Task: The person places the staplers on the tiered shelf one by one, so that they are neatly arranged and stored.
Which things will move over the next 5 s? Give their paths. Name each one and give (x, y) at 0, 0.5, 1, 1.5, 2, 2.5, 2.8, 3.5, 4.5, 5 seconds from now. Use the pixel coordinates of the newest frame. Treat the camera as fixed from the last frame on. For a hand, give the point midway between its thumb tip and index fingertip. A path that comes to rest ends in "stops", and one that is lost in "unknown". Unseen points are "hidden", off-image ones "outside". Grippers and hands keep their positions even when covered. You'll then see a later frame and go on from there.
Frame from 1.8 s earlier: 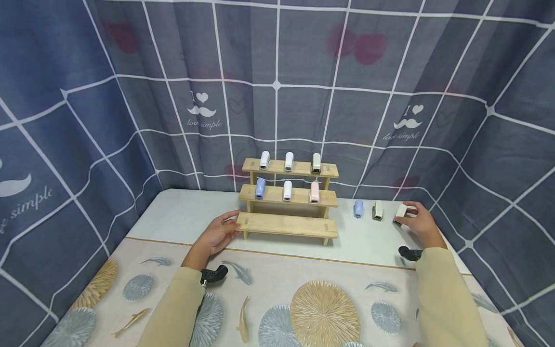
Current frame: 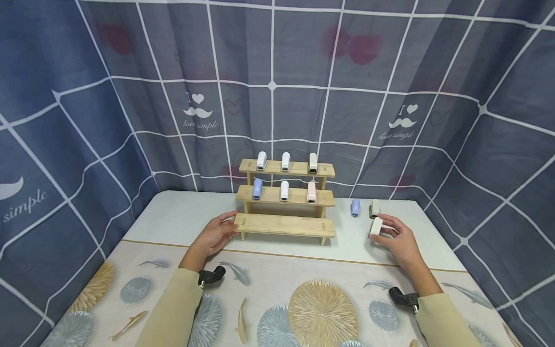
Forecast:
cream mini stapler: (376, 227) (360, 233) (341, 239) (314, 244) (289, 236) (269, 226) (263, 222) (255, 219) stops
right hand: (375, 227) (359, 233) (339, 240) (312, 245) (286, 237) (266, 226) (258, 221) (251, 219) (263, 220) (295, 225)

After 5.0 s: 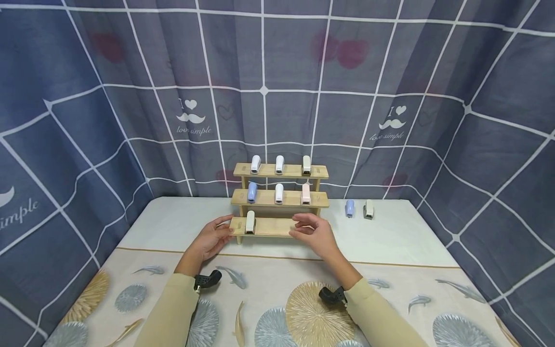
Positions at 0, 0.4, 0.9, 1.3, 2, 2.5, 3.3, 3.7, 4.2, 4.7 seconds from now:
cream mini stapler: (369, 209) (369, 209) (369, 209) (369, 209) (369, 208) (368, 207) (367, 208) (365, 209) (360, 215) (355, 221)
right hand: (290, 227) (320, 225) (352, 217) (365, 210) (369, 207) (370, 207) (368, 209) (365, 210) (361, 216) (355, 222)

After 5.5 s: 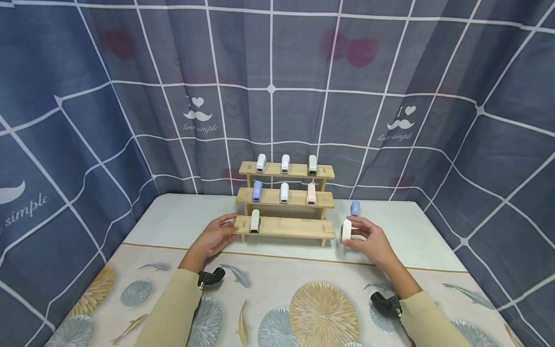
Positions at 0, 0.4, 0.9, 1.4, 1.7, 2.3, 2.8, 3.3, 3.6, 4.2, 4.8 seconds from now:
cream mini stapler: (346, 230) (332, 233) (314, 232) (295, 227) (286, 223) stops
right hand: (345, 231) (330, 234) (311, 233) (292, 229) (283, 225) (279, 223) (279, 223) (285, 225) (297, 225) (333, 223) (354, 217)

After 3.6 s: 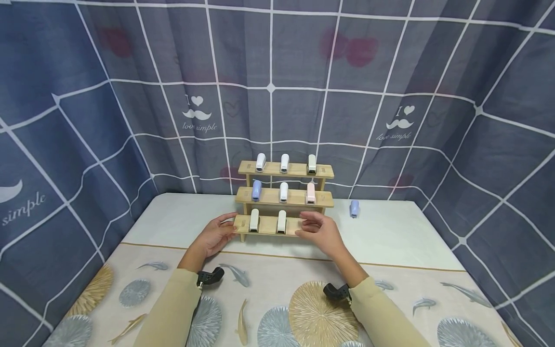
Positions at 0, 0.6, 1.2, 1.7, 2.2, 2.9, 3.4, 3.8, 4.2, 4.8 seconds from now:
right hand: (297, 225) (332, 222) (353, 216) (358, 208) (355, 205) (354, 205) (354, 205) (353, 207) (353, 208) (350, 214)

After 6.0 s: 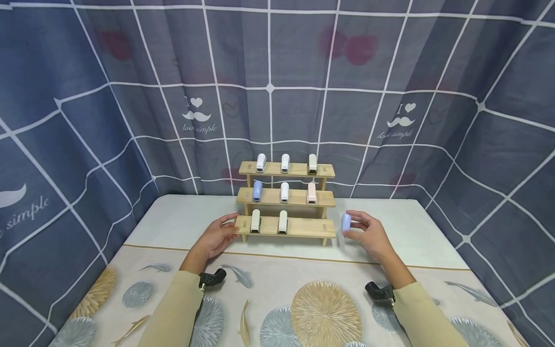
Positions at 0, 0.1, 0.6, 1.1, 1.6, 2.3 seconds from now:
blue mini stapler: (346, 223) (345, 223) (339, 223) (325, 225) (316, 223) (310, 224)
right hand: (345, 224) (344, 224) (338, 225) (323, 226) (314, 225) (309, 224)

